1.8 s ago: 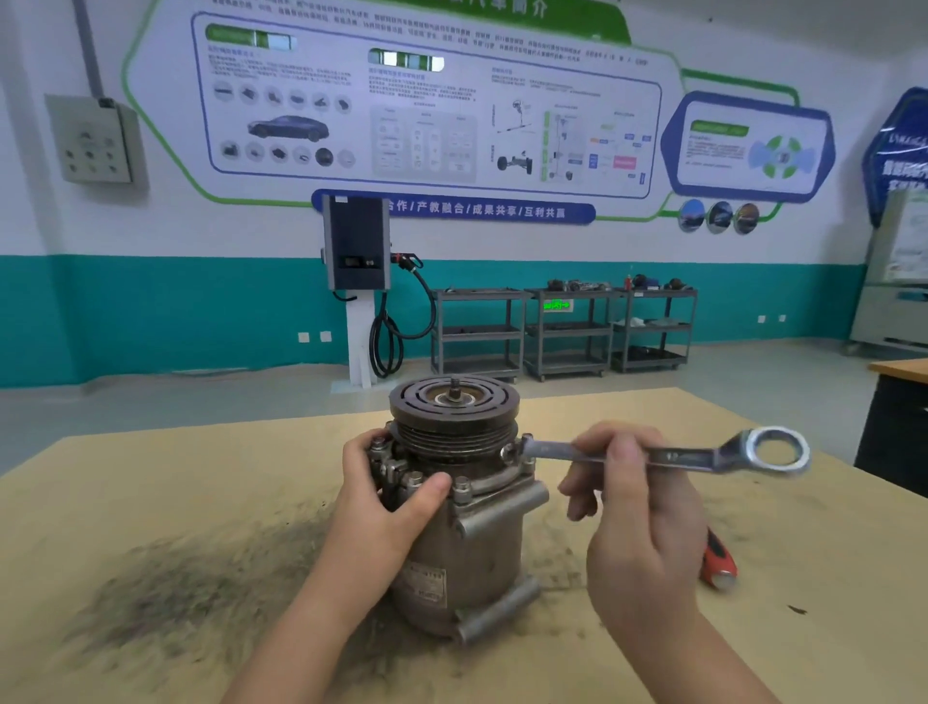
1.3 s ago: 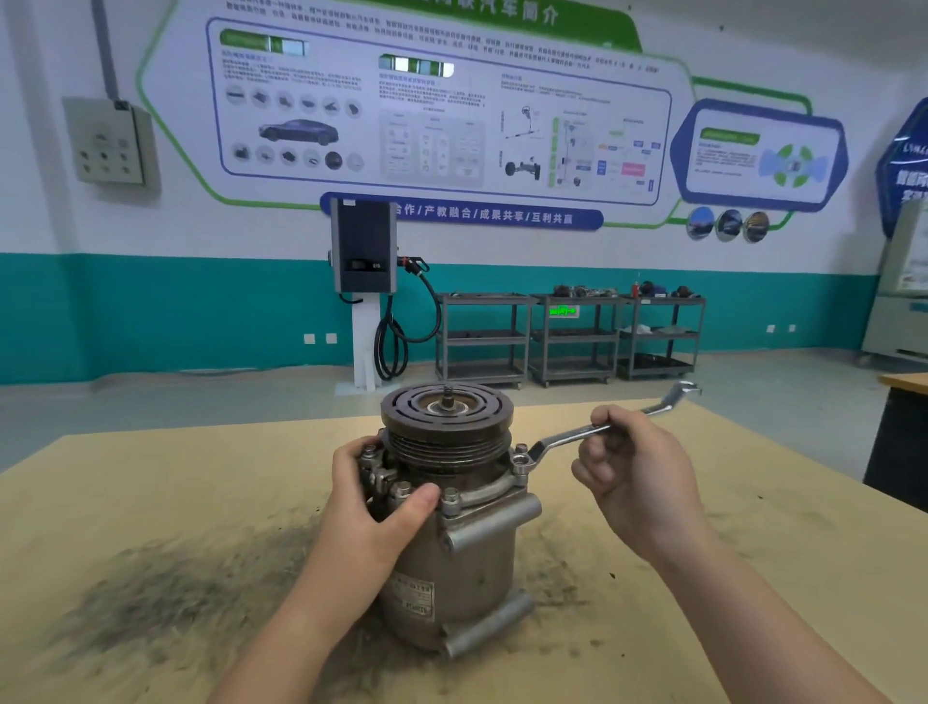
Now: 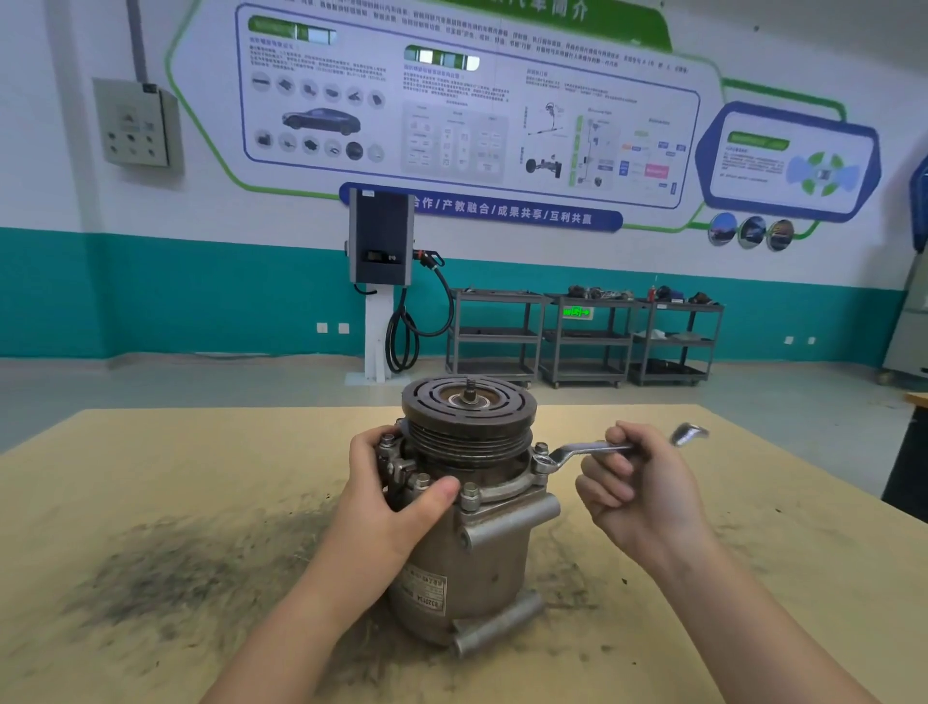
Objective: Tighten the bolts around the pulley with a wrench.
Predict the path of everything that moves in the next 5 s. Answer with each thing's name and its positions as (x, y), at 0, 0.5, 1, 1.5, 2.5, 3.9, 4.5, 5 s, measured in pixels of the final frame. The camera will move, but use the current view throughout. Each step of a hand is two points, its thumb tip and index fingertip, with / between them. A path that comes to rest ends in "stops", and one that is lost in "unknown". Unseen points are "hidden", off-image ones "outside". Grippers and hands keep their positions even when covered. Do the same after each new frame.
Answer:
silver offset ring wrench: (621, 447) (484, 542) (697, 418) (619, 421) (621, 436) (621, 427) (611, 425) (647, 568)
left hand: (448, 486)/(410, 425) (448, 483)/(400, 429) (454, 470)/(403, 425) (449, 482)/(406, 427) (467, 527)/(409, 426) (447, 496)/(411, 416) (451, 505)/(409, 415) (449, 507)/(411, 417)
right hand: (610, 427)/(617, 443) (458, 516)/(497, 515) (674, 393)/(639, 417) (615, 401)/(617, 423) (616, 418)/(618, 438) (618, 408)/(613, 428) (604, 407)/(607, 426) (608, 520)/(580, 536)

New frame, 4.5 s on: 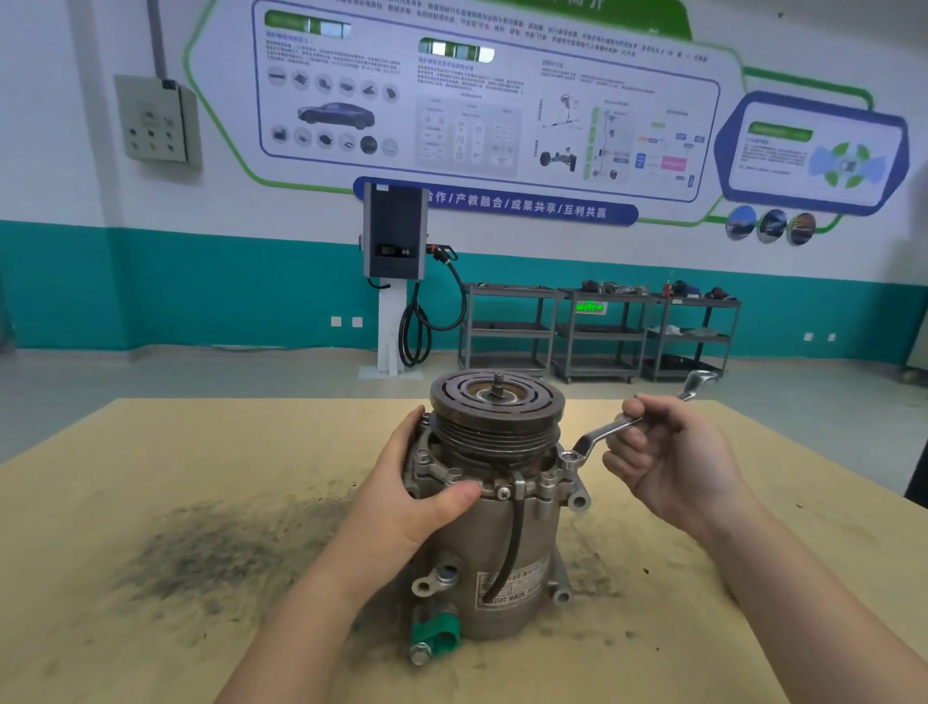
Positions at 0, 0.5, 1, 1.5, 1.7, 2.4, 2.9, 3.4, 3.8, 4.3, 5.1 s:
metal compressor with pulley: (492, 508) (491, 510) (489, 512) (492, 504) (490, 504) (493, 508) (492, 511) (504, 523) (509, 526) (509, 534) (525, 540)
silver offset ring wrench: (638, 418) (680, 554) (737, 475) (683, 431) (651, 422) (712, 506) (780, 474) (707, 456) (725, 498) (748, 531) (744, 505)
left hand: (484, 492)/(438, 406) (482, 494)/(441, 408) (488, 496)/(426, 407) (544, 497)/(411, 407) (540, 498)/(412, 406) (550, 503)/(405, 411) (595, 511)/(424, 452) (476, 420)/(422, 383) (526, 528)/(468, 404) (521, 511)/(454, 417) (558, 537)/(442, 403)
right hand: (630, 400)/(634, 418) (641, 507)/(613, 522) (691, 447)/(670, 478) (662, 425)/(645, 418) (639, 417)/(636, 422) (668, 495)/(675, 496) (715, 465)/(715, 464) (695, 447)/(688, 461) (694, 494)/(698, 499) (697, 509)/(676, 518) (707, 496)/(712, 496)

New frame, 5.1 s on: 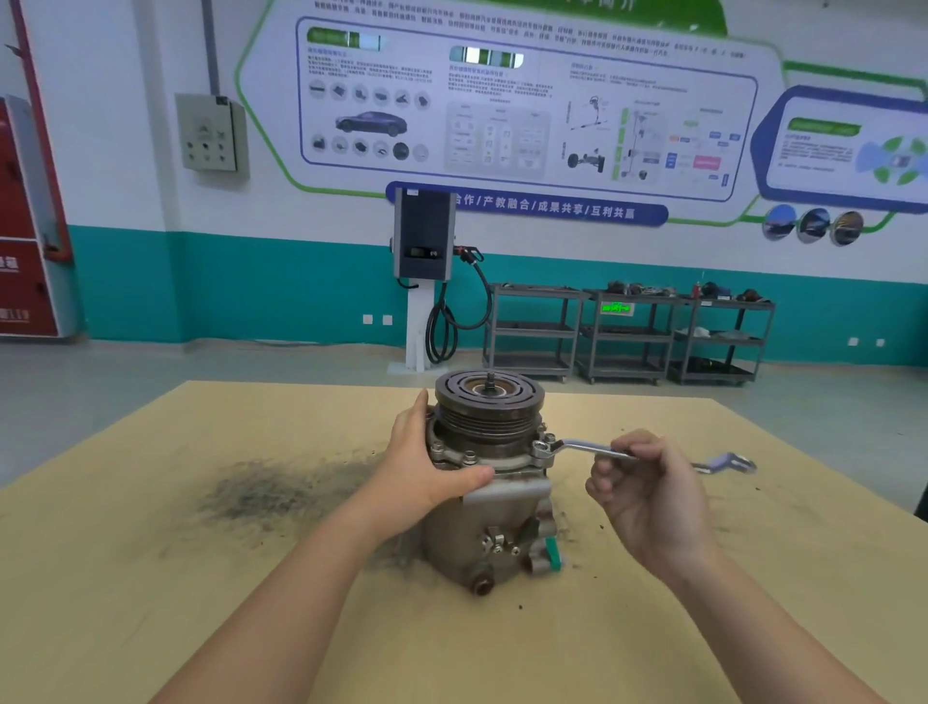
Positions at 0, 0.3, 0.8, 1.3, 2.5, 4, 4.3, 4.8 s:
metal compressor with pulley: (486, 480) (487, 483) (477, 482) (470, 482) (468, 481) stops
silver offset ring wrench: (642, 459) (566, 504) (664, 416) (602, 412) (634, 443) (617, 436) (614, 444) (506, 487)
left hand: (500, 472)/(434, 384) (516, 471)/(417, 393) (507, 467)/(408, 399) (488, 471)/(421, 399) stops
right hand: (620, 453)/(619, 451) (539, 486)/(550, 498) (644, 400)/(614, 407) (593, 403)/(588, 414) (609, 431)/(600, 436) (606, 430)/(594, 431) (602, 438)/(596, 440) (475, 467)/(476, 475)

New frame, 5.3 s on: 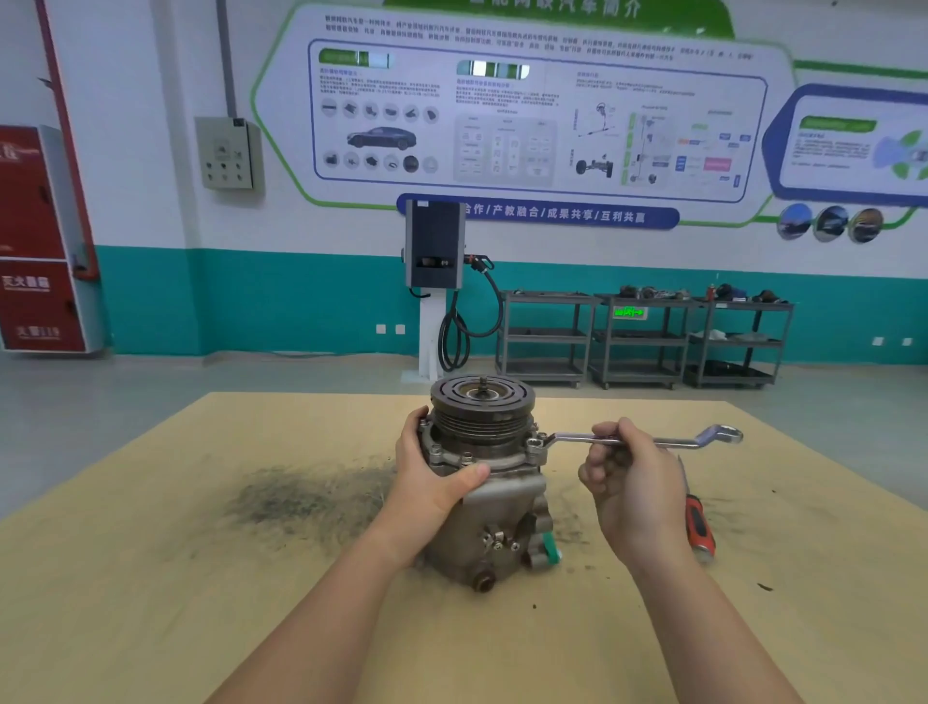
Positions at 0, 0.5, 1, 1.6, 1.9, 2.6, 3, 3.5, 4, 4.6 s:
silver offset ring wrench: (635, 441) (640, 456) (613, 435) (599, 469) (622, 437) (504, 524) (640, 440) (608, 415) (610, 426) (509, 516)
left hand: (490, 468)/(431, 407) (491, 463)/(424, 405) (565, 466)/(440, 437) (462, 445)/(449, 405) (451, 433)/(437, 401) (443, 455)/(447, 446) (413, 440)/(404, 423) (423, 444)/(424, 428) (524, 455)/(525, 458) (425, 433)/(425, 433)
right hand: (616, 422)/(592, 433) (613, 433)/(585, 445) (600, 419)/(580, 429) (590, 455)/(585, 458) (605, 419)/(589, 429) (459, 511)/(482, 513) (625, 410)/(597, 429) (603, 385)/(590, 413) (602, 400)/(599, 425) (474, 500)/(503, 490)

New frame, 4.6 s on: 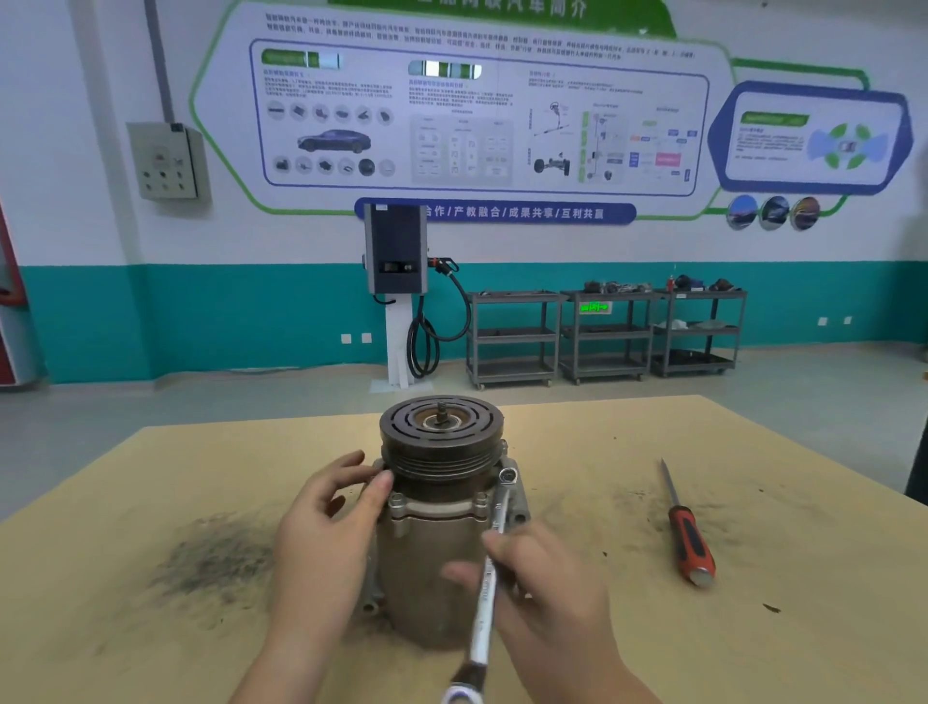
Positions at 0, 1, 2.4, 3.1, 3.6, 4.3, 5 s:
metal compressor with pulley: (439, 523) (444, 524) (443, 522) (444, 524) (443, 523) (447, 509) (433, 461)
silver offset ring wrench: (489, 581) (563, 431) (586, 428) (613, 537) (648, 455) (618, 486) (546, 400)
left hand: (384, 472)/(384, 473) (388, 447)/(390, 450) (420, 530)/(395, 452) (422, 525)/(394, 450) (426, 525)/(392, 445) (439, 509)/(393, 438) (420, 456)/(400, 405)
right hand: (445, 564)/(480, 545) (557, 410)/(552, 428) (575, 407)/(565, 431) (546, 482)/(571, 540) (638, 408)/(586, 448) (580, 433)/(568, 482) (537, 369)/(535, 400)

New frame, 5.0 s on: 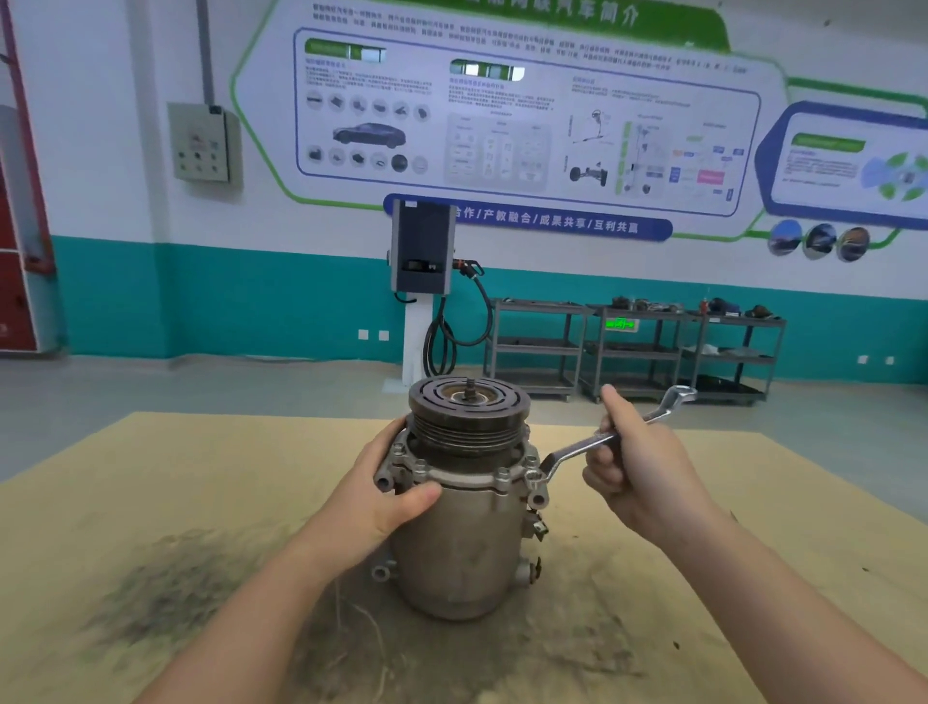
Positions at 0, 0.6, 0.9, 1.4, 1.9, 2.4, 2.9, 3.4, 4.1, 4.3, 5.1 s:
silver offset ring wrench: (612, 434) (611, 427) (594, 438) (621, 463) (609, 453) (620, 504) (623, 429) (633, 443) (627, 435) (607, 427) (581, 542)
left hand: (445, 493)/(422, 421) (409, 481)/(390, 407) (462, 507)/(427, 425) (469, 499)/(413, 419) (463, 497)/(411, 426) (456, 497)/(413, 427) (496, 477)/(438, 442) (448, 473)/(431, 416) (415, 462)/(401, 458) (404, 457)/(402, 457) (424, 481)/(399, 408)
right hand: (601, 392)/(598, 432) (605, 387)/(591, 423) (592, 404)/(576, 436) (628, 436)/(621, 443) (618, 424)/(609, 432) (587, 480)/(585, 459) (618, 409)/(599, 415) (623, 420)/(626, 423) (625, 414)/(613, 416) (605, 413)/(597, 416) (537, 522)/(534, 513)

